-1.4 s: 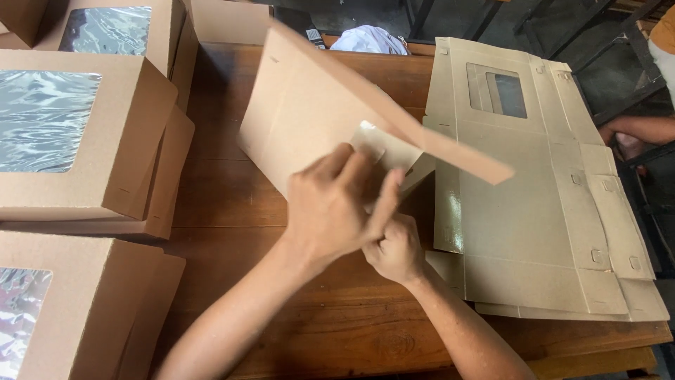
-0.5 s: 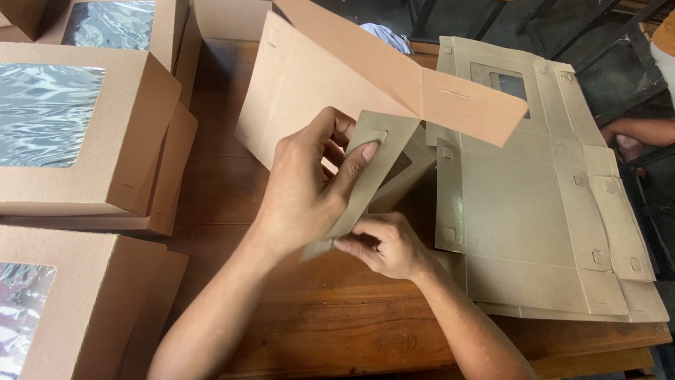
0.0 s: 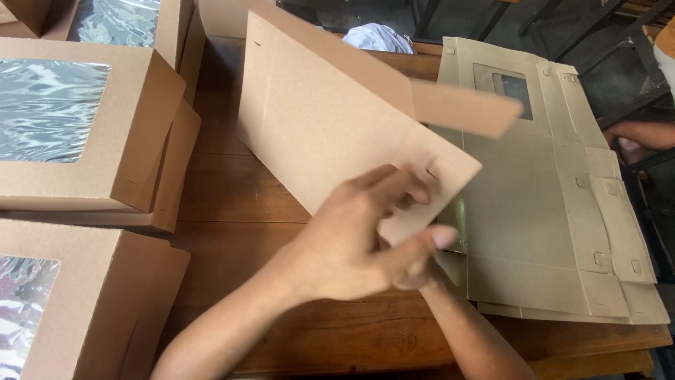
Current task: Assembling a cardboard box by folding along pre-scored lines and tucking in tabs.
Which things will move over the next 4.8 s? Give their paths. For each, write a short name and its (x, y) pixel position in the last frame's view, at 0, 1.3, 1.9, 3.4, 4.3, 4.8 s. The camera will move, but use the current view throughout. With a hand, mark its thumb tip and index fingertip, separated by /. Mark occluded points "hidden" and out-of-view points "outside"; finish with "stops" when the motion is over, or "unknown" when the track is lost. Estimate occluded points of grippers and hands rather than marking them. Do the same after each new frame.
brown cardboard box blank with window: (353, 132) (352, 162) (285, 209) (332, 210) (325, 213) (326, 203)
flat cardboard box blank with window: (513, 177) (513, 177) (513, 177) (504, 147) (506, 145) (525, 150)
left hand: (443, 238)/(430, 211) (216, 74)/outside outside/(100, 87) (314, 168)/(276, 125) (326, 147)/(283, 122) (312, 150)/(273, 125)
right hand: (375, 235)/(375, 211) (474, 187)/(444, 165) (431, 214)/(420, 209) (494, 212)/(524, 177) (425, 189)/(443, 158) (443, 198)/(460, 177)

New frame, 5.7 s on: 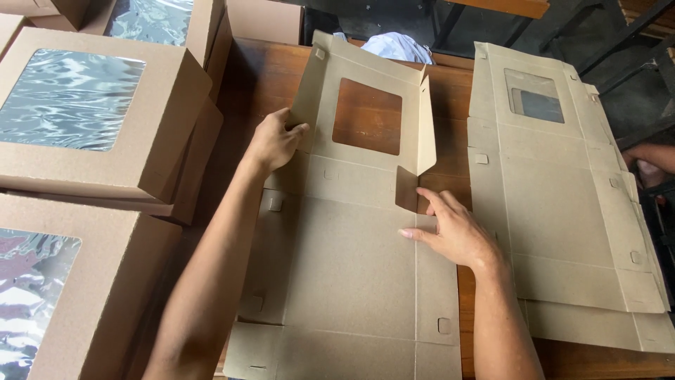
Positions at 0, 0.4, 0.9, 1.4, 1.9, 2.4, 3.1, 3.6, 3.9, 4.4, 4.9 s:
brown cardboard box blank with window: (353, 211) (359, 169) (363, 125) (348, 151) (350, 127) (375, 149) (411, 170) (412, 160) (425, 168) (435, 169) (439, 172)
left hand: (312, 125)/(306, 121) (279, 57)/(282, 43) (236, 36)/(238, 15) (253, 92)/(258, 89) (254, 77)/(264, 79) (282, 129)/(286, 130) (369, 201)/(379, 217) (280, 176)/(287, 190) (293, 208)/(278, 187) (293, 249)/(310, 220) (303, 231)/(306, 233)
right hand: (407, 233)/(421, 191) (454, 205)/(471, 162) (498, 256)/(519, 172) (477, 235)/(488, 200) (511, 240)/(490, 199) (533, 237)/(535, 189) (448, 227)/(466, 175) (414, 220)/(390, 213) (425, 246)/(414, 222) (351, 249)/(349, 230) (352, 241)/(352, 231)

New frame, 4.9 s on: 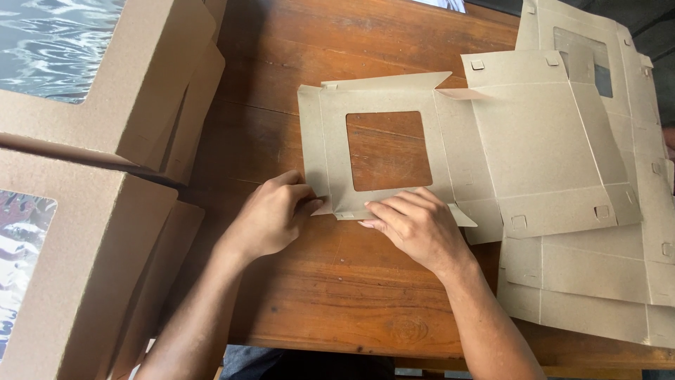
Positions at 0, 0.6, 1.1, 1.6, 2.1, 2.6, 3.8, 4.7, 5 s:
brown cardboard box blank with window: (475, 150) (473, 143) (467, 139) stops
left hand: (312, 205)/(316, 207) (311, 162)/(314, 157) (299, 156)/(297, 153) (308, 174)/(292, 135) (302, 170)/(282, 122) (300, 169)/(281, 123) (306, 172)/(291, 127) (317, 160)/(312, 129) (312, 150)/(307, 140)
right hand: (366, 220)/(367, 208) (364, 175)/(367, 173) (357, 176)/(343, 163) (365, 201)/(361, 188) (367, 198)/(360, 186) (367, 197)/(361, 186) (368, 197)/(361, 186) (393, 170)/(388, 164) (389, 171)/(386, 166)

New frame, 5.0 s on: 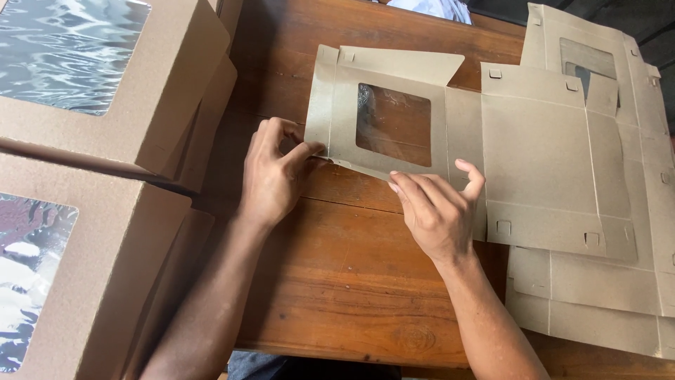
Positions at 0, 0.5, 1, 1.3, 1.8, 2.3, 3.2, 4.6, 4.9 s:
left hand: (322, 159)/(318, 150) (321, 156)/(317, 158) (324, 160)/(316, 168) (315, 159)/(310, 166) (309, 156)/(304, 167) (296, 157)/(295, 163) (295, 150)/(293, 160) (318, 169)/(316, 165) (337, 185)/(329, 155)

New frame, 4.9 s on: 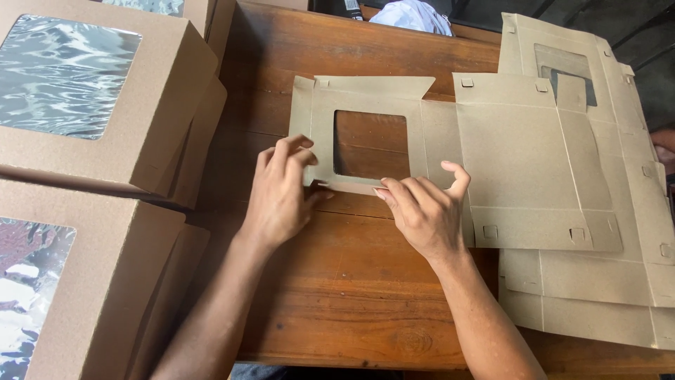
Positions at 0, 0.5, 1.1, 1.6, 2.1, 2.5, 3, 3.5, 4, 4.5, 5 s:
brown cardboard box blank with window: (454, 156) (449, 161) (438, 162) (430, 167) (430, 168) (430, 166) (428, 169) (421, 171) (420, 168) (421, 167) (422, 173)
left hand: (326, 193)/(314, 165) (357, 193)/(364, 187) (331, 179)/(336, 179) (357, 196)/(363, 194) (344, 193)/(352, 193) (357, 193)/(358, 195) (365, 195)/(363, 199) (358, 189)/(354, 195) (372, 200)/(368, 204) (373, 196)/(366, 199) (376, 199)/(369, 207)
right hand: (383, 188)/(385, 183) (374, 190)/(386, 162) (387, 198)/(385, 183) (377, 202)/(377, 186) (377, 208)/(378, 186) (378, 203)/(376, 187) (384, 206)/(379, 186) (348, 260)/(374, 189) (388, 214)/(384, 205) (399, 202)/(410, 199) (389, 198)/(406, 196)

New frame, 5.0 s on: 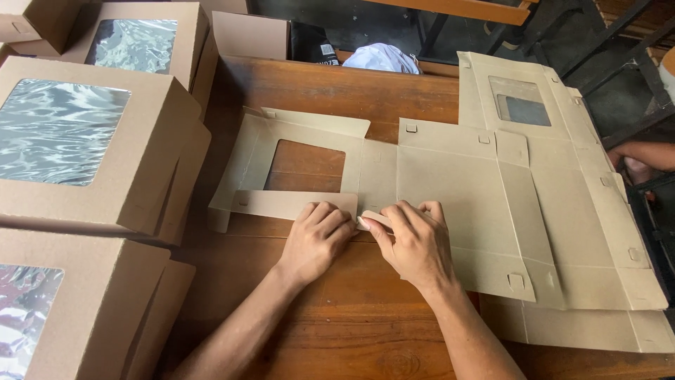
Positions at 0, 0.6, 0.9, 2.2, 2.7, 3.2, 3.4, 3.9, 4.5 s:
brown cardboard box blank with window: (393, 196) (388, 199) (391, 200) (398, 195) (404, 191) (407, 190) stops
left hand: (353, 224)/(348, 232) (342, 219)/(337, 228) (337, 213)/(335, 218) (277, 191)/(283, 188) (267, 183)/(269, 187) (266, 183)/(264, 191) (265, 186)/(266, 189) (259, 184)/(260, 195) (271, 185)/(265, 197)
right hand: (365, 222)/(381, 218) (370, 221)/(387, 218) (373, 219)/(389, 216) (390, 210)/(407, 209) (400, 203)/(418, 205) (406, 200)/(425, 202) (407, 199)/(427, 202) stops

